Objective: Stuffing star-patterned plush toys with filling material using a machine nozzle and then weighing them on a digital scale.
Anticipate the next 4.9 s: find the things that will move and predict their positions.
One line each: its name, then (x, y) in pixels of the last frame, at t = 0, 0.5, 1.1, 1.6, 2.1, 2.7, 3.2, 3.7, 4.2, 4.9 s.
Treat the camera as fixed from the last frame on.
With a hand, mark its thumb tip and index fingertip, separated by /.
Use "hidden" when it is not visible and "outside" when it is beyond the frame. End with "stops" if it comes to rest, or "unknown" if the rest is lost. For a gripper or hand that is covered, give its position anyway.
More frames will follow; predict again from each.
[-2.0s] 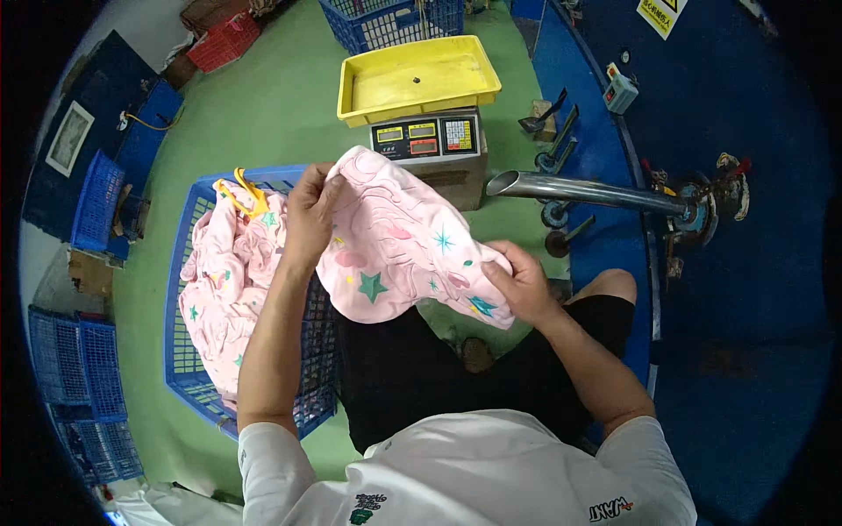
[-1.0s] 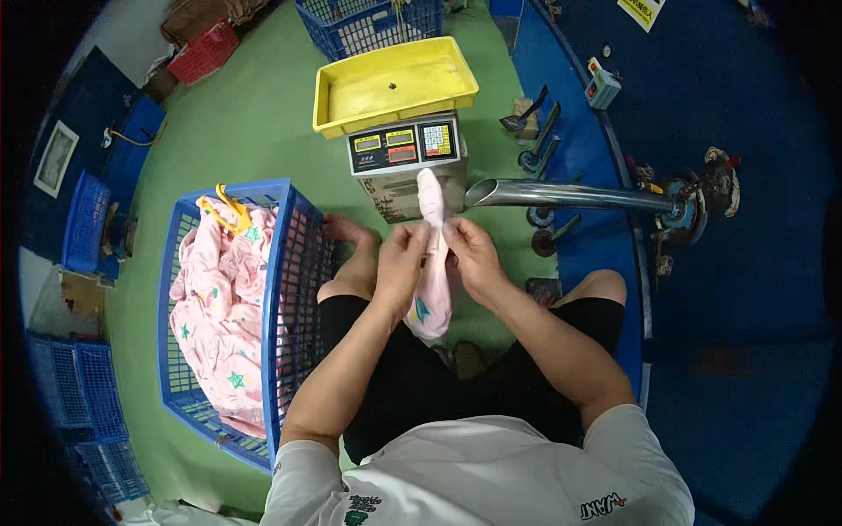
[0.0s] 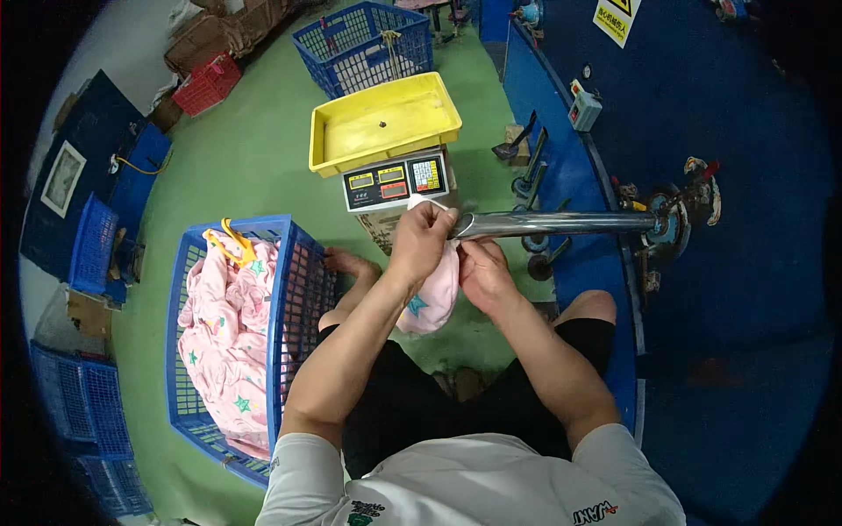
pink star-patterned plush toy: (434, 283) (437, 286) (460, 287) (451, 286) (459, 281) (529, 255) (503, 232) (504, 225) (497, 223) (483, 212)
left hand: (451, 215)/(448, 227) (456, 214)/(451, 229) (448, 252)/(452, 253) (429, 225)/(430, 236) (463, 204)/(457, 213) (450, 273)/(449, 250) (424, 216)/(403, 186) (418, 226)/(390, 196) (412, 219)/(377, 187) (402, 242)/(391, 224)
right hand: (464, 238)/(457, 226) (453, 259)/(448, 258) (477, 269)/(479, 277) (464, 267)/(474, 282) (483, 252)/(482, 271) (569, 204)/(582, 187) (557, 177)/(568, 183) (568, 162)/(587, 165) (560, 161)/(577, 179) (555, 168)/(573, 179)

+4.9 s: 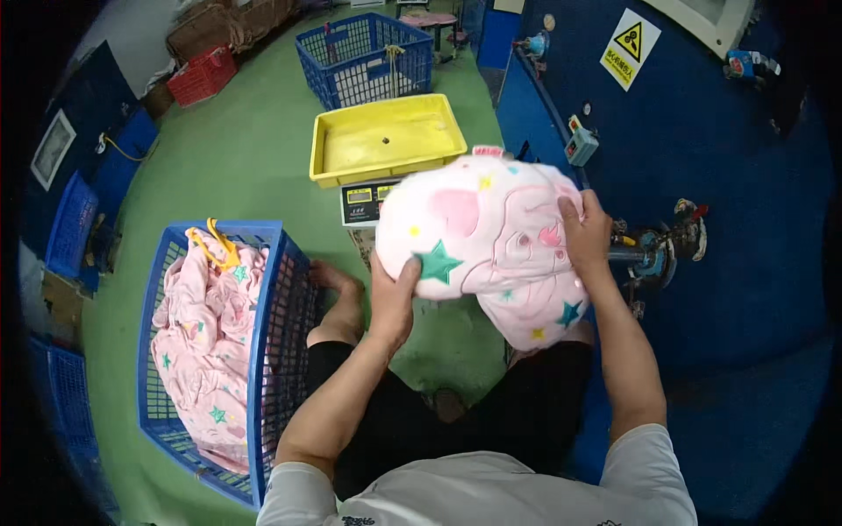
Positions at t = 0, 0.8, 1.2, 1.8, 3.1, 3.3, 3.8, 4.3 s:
pink star-patterned plush toy: (489, 239) (487, 204) (520, 170) (461, 236) (499, 301) (475, 289) (430, 260) (442, 191)
left hand: (409, 262)/(395, 243) (460, 215)/(454, 212) (496, 170)/(484, 170) (469, 289)/(455, 267) (466, 310)/(448, 249) (433, 300)/(414, 259) (426, 320)/(431, 308) (421, 256)/(402, 221)
right hand: (560, 202)/(574, 213) (557, 185)/(562, 202) (571, 183)/(569, 196) (532, 201)/(546, 210) (481, 271)/(499, 228) (472, 255)/(499, 233) (477, 188)/(496, 212) (532, 163)/(512, 181)

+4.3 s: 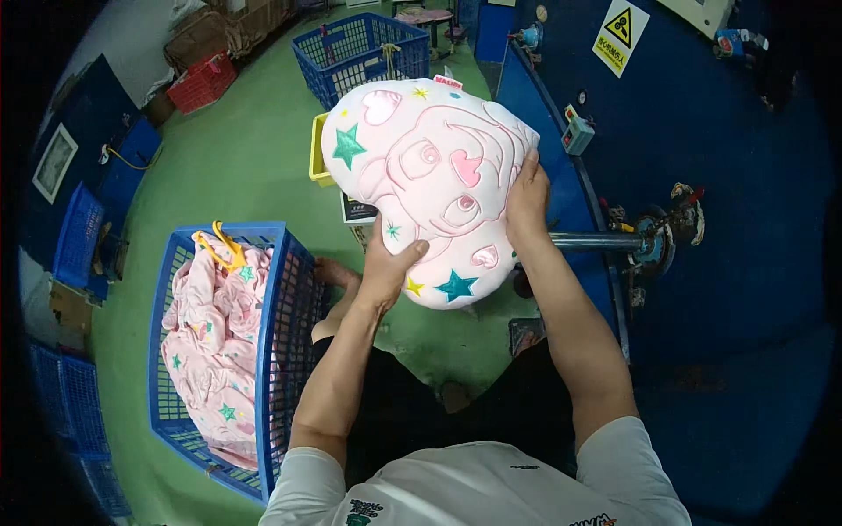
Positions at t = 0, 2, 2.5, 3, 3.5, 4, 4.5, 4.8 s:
pink star-patterned plush toy: (437, 184) (378, 128) (355, 139) (353, 140) (328, 168) (324, 364) (333, 368) (332, 369)
left hand: (418, 248)/(400, 215) (397, 310)/(396, 305) (312, 200)/(299, 193) (323, 181)/(317, 171) (272, 238)/(268, 225) (318, 343)/(303, 308) (343, 349)/(328, 311) (335, 343)/(315, 307)
right hand: (523, 153)/(506, 172) (439, 104)/(450, 118) (404, 133)/(409, 143) (370, 150)/(378, 139) (322, 217)/(329, 218) (357, 375)/(364, 355) (385, 410)/(381, 397) (410, 384)/(411, 382)

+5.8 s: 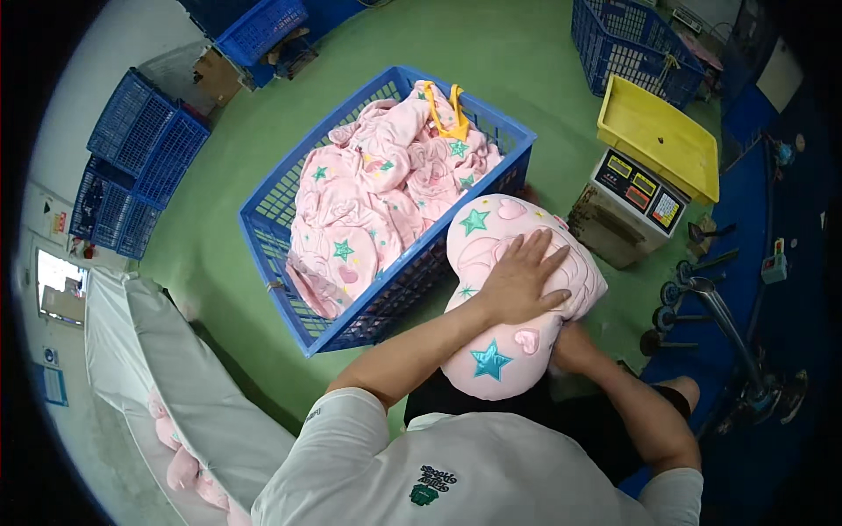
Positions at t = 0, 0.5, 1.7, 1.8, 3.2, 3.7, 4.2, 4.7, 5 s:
pink star-patterned plush toy: (516, 292) (517, 304) (505, 292) (507, 297) (501, 284) (560, 288) (569, 210) (653, 121) (669, 128)
clump of white stuffing: (578, 379) (578, 396) (550, 356) (560, 361) (549, 341) (606, 357) (626, 345) (680, 410) (647, 495)
left hand: (560, 295)/(562, 248) (545, 281)/(551, 239) (529, 271)/(530, 237) (528, 274)/(529, 236) (478, 303)/(461, 275) (516, 329)/(516, 302) (524, 260)/(529, 219) (664, 146)/(654, 139) (654, 212)/(649, 210)
right hand: (546, 350)/(544, 344) (589, 372)/(570, 368) (538, 334)/(544, 335) (548, 359)/(550, 358) (534, 335)/(533, 315) (590, 342)/(584, 328) (624, 322)/(629, 302) (703, 369)/(706, 356) (675, 437)/(677, 428)

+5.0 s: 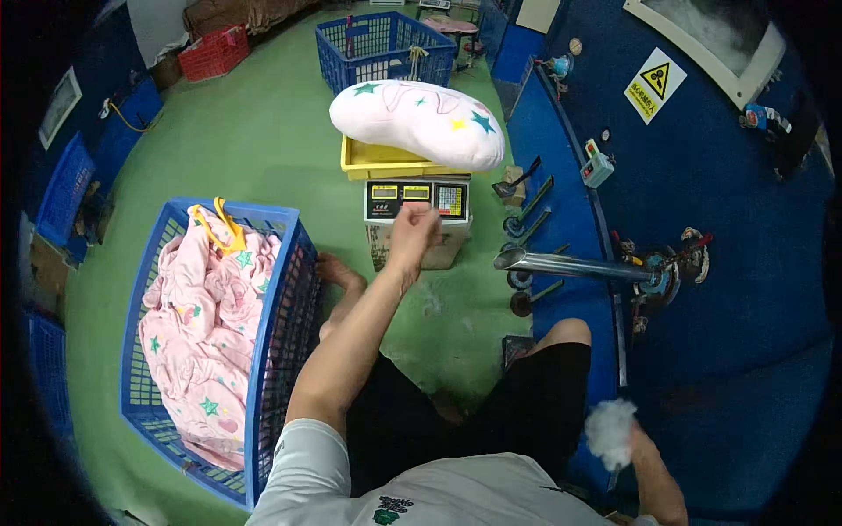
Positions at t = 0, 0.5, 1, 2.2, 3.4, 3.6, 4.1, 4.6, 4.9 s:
pink star-patterned plush toy: (418, 122) (418, 122) (418, 122) (347, 349) (288, 377) (138, 446) hidden hidden hidden
left hand: (432, 216)/(429, 215) (434, 314)/(435, 317) (434, 315)/(432, 315) (289, 340)/(315, 314) (266, 399)/(271, 384) (146, 477)/(144, 464) (154, 458)/(154, 454) (237, 370)/(225, 371) (230, 380)/(224, 387)
right hand: (593, 376)/(589, 368) (579, 438)/(577, 435) (588, 366)/(592, 355) (360, 373)/(359, 305) (396, 392)/(380, 383) (410, 345)/(403, 345) (418, 337)/(420, 341) (472, 365)/(472, 369) (476, 373)/(475, 377)

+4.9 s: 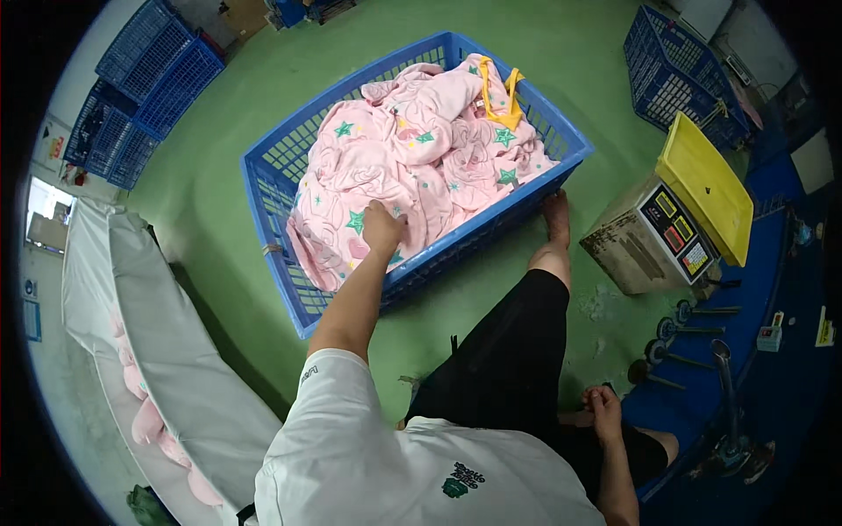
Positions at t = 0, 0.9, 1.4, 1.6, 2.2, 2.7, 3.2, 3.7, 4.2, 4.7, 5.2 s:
pink star-patterned plush toy: (355, 192) (547, 189) (673, 318) (660, 352) (591, 396) (640, 350) (640, 355) (651, 347) (669, 352) (688, 375) (706, 392)
left hand: (396, 216)/(383, 215) (595, 177)/(589, 168) (737, 296)/(735, 289) (679, 407)/(684, 401) (642, 327)/(639, 339) (656, 359)/(646, 365) (666, 351)/(656, 357) (686, 327)/(679, 336) (712, 349)/(705, 342) (719, 356)/(719, 351) (654, 358)/(665, 331)
right hand: (593, 394)/(587, 396) (597, 317)/(613, 290) (644, 371)/(640, 353) (666, 357)/(633, 342) (630, 361)/(641, 340) (669, 345)/(661, 337) (665, 342)/(659, 338) (680, 336)/(676, 333) (697, 359)/(695, 344) (705, 383)/(704, 368) (726, 412)/(740, 405)

